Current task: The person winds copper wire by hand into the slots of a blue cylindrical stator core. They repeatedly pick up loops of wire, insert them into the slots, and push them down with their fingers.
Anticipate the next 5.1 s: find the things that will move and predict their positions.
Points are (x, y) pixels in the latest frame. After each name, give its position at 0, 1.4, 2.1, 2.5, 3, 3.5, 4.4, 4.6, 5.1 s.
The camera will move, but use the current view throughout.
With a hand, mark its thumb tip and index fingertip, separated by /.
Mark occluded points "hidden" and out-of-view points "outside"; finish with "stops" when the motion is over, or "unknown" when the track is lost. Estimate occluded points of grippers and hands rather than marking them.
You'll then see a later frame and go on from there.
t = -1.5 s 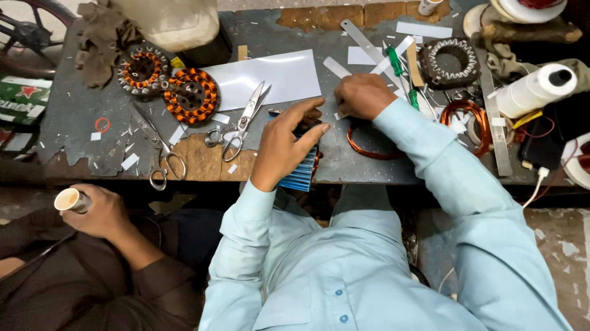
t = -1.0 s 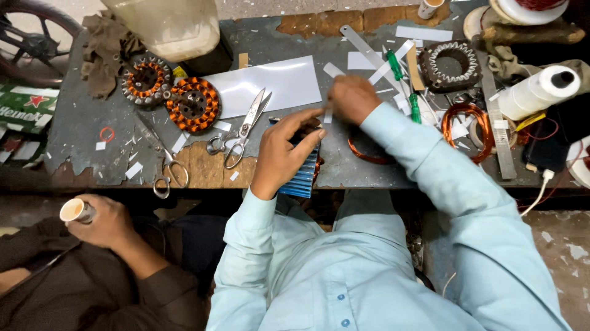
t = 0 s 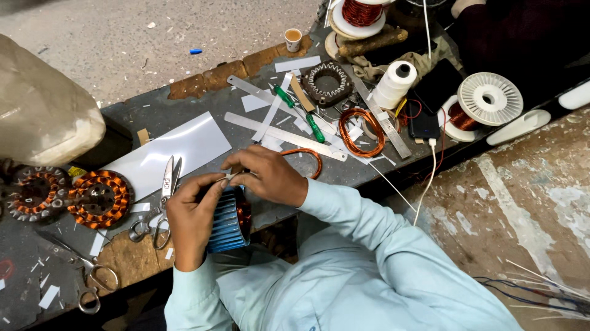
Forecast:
blue finned stator core: (228, 219) (228, 219) (228, 219) (228, 219) (204, 220) (200, 221) (206, 221) (206, 221) (206, 230)
small white insulation paper piece: (229, 177) (227, 176) (226, 184) (270, 190) (241, 219) hidden hidden hidden hidden
left hand: (222, 183)/(219, 172) (216, 182)/(216, 173) (217, 190)/(216, 182) (152, 236)/(148, 230) (169, 234)/(167, 220) (158, 241)/(163, 239) (172, 231)/(170, 219) (172, 233)/(170, 219) (173, 229)/(181, 224)
right hand: (231, 182)/(226, 165) (233, 183)/(228, 171) (233, 188)/(230, 183) (285, 193)/(282, 185) (256, 222)/(252, 215) (240, 220)/(239, 214) (241, 223)/(237, 222) (240, 225)/(242, 226) (244, 236)/(242, 233)

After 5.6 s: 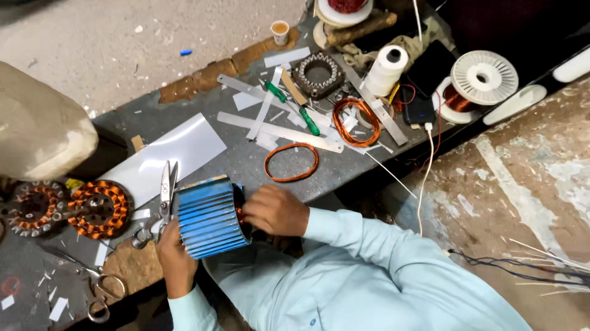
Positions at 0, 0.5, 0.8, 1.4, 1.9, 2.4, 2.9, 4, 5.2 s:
blue finned stator core: (211, 218) (219, 220) (225, 211) (222, 205) (219, 204) (217, 206) (200, 216) (225, 204) (229, 196)
left hand: (193, 229)/(187, 215) (207, 224)/(207, 213) (212, 220)/(214, 215) (208, 219)/(209, 212) (207, 217)/(208, 209) (207, 216)/(207, 208) (191, 231)/(192, 223) (174, 234)/(175, 228) (185, 224)/(167, 208)
right hand: (246, 223)/(247, 215) (249, 219)/(250, 216) (240, 205)/(244, 201) (252, 197)/(253, 204) (259, 192)/(249, 187) (256, 193)/(254, 188) (280, 157)/(282, 161) (230, 207)/(230, 203) (229, 207)/(228, 199)

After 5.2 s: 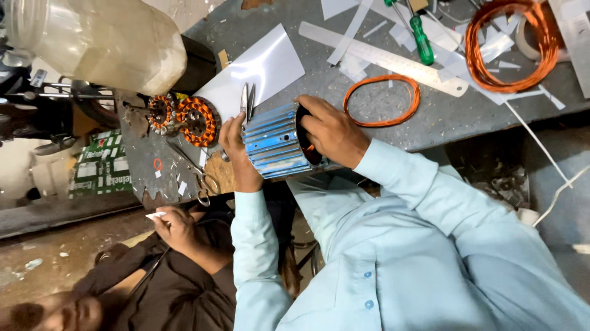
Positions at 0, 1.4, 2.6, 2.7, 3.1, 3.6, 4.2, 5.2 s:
blue finned stator core: (280, 141) (268, 150) (280, 142) (282, 141) (278, 139) (284, 148) (266, 169) (266, 169)
steel ruler: (381, 59) (381, 59) (381, 59) (381, 59) (381, 59) (381, 59) (367, 48) (371, 52)
left hand: (266, 135)/(248, 118) (269, 137)/(266, 136) (257, 140)/(257, 138) (256, 140)/(256, 138) (256, 138)/(256, 136) (264, 143)/(266, 136) (282, 115)/(267, 91) (290, 118)/(271, 88)
right hand: (306, 128)/(305, 119) (310, 134)/(299, 125) (308, 125)/(307, 120) (311, 128)/(313, 124) (306, 124)/(310, 120) (311, 130)/(315, 104) (386, 54)/(396, 36) (349, 66)/(345, 59)

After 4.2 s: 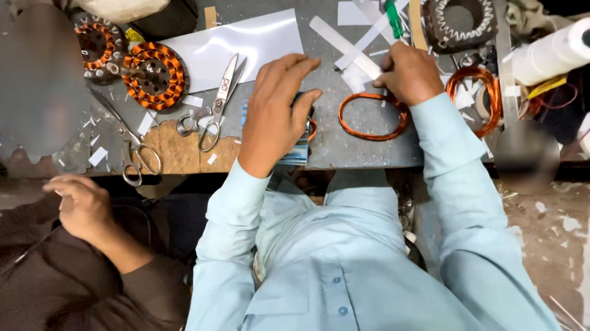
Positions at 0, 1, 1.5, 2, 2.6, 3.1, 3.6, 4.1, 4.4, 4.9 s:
blue finned stator core: (295, 138) (295, 138) (295, 138) (295, 138) (295, 138) (273, 129) (277, 130) (278, 132) (287, 132) (294, 137)
small white insulation paper piece: hidden (358, 82) (300, 74) (309, 90) (376, 110) hidden hidden hidden hidden hidden
steel ruler: (369, 66) (459, 79) stops
left hand: (317, 91)/(315, 61) (324, 97)/(316, 60) (293, 84)/(295, 63) (295, 93)/(300, 84) (198, 110)/(193, 98) (235, 106)/(235, 91) (242, 105)/(240, 96) (247, 109)/(243, 99) (260, 97)/(261, 85) (273, 101)/(273, 89)
right hand: (377, 79)/(391, 67) (362, 74)/(362, 66) (305, 87)/(309, 67) (317, 101)/(319, 90) (390, 114)/(387, 108) (295, 125)/(295, 122) (299, 133)/(300, 132) (297, 131)/(300, 129) (313, 123)/(315, 122) (318, 127)/(320, 120)

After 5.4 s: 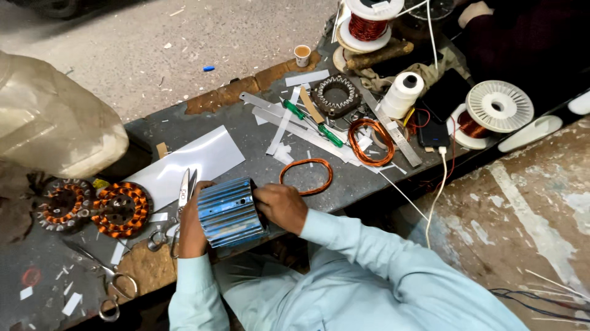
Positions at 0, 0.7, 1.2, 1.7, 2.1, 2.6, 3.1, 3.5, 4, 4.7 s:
blue finned stator core: (230, 213) (231, 209) (231, 210) (231, 213) (228, 213) (234, 208) (246, 197) (244, 197) (245, 197) (238, 193)
left hand: (216, 194)/(214, 185) (218, 198)/(212, 181) (213, 219)/(209, 212) (213, 221)/(209, 209) (204, 224)/(201, 212) (226, 226)/(189, 217) (250, 237)/(246, 239) (260, 229)/(257, 224) (260, 228)/(256, 226) (256, 231)/(251, 234)
right hand: (255, 203)/(256, 196) (248, 193)/(243, 172) (279, 210)/(272, 203) (316, 251)/(314, 246) (352, 244)/(343, 231) (269, 191)/(243, 169) (274, 231)/(272, 214) (275, 220)/(266, 215) (266, 220)/(268, 209) (272, 219)/(273, 211)

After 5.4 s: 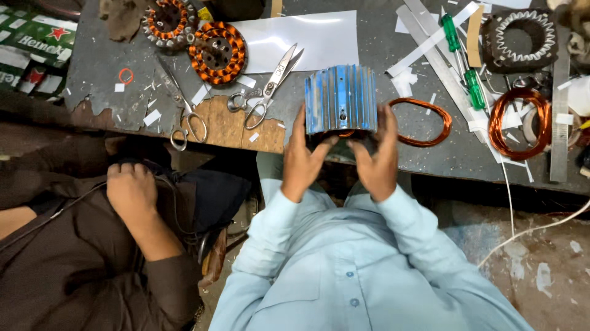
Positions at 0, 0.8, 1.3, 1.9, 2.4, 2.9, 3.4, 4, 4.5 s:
blue finned stator core: (341, 101) (348, 96) (329, 90) (342, 112) (344, 100) (340, 101) stops
left hand: (332, 139)/(301, 106) (333, 126)/(334, 62) (322, 112)/(307, 57) (353, 178)/(332, 137) (334, 150)/(335, 144) (326, 146)/(326, 145) (326, 145)/(330, 142) (328, 149)/(332, 141) (326, 152)/(327, 146)
right hand: (353, 144)/(387, 111) (365, 155)/(367, 151) (392, 139)/(395, 132) (373, 120)/(379, 92) (346, 150)/(347, 133) (346, 138)/(349, 130) (343, 137)/(352, 130) (348, 139)/(348, 130) (356, 146)/(353, 138)

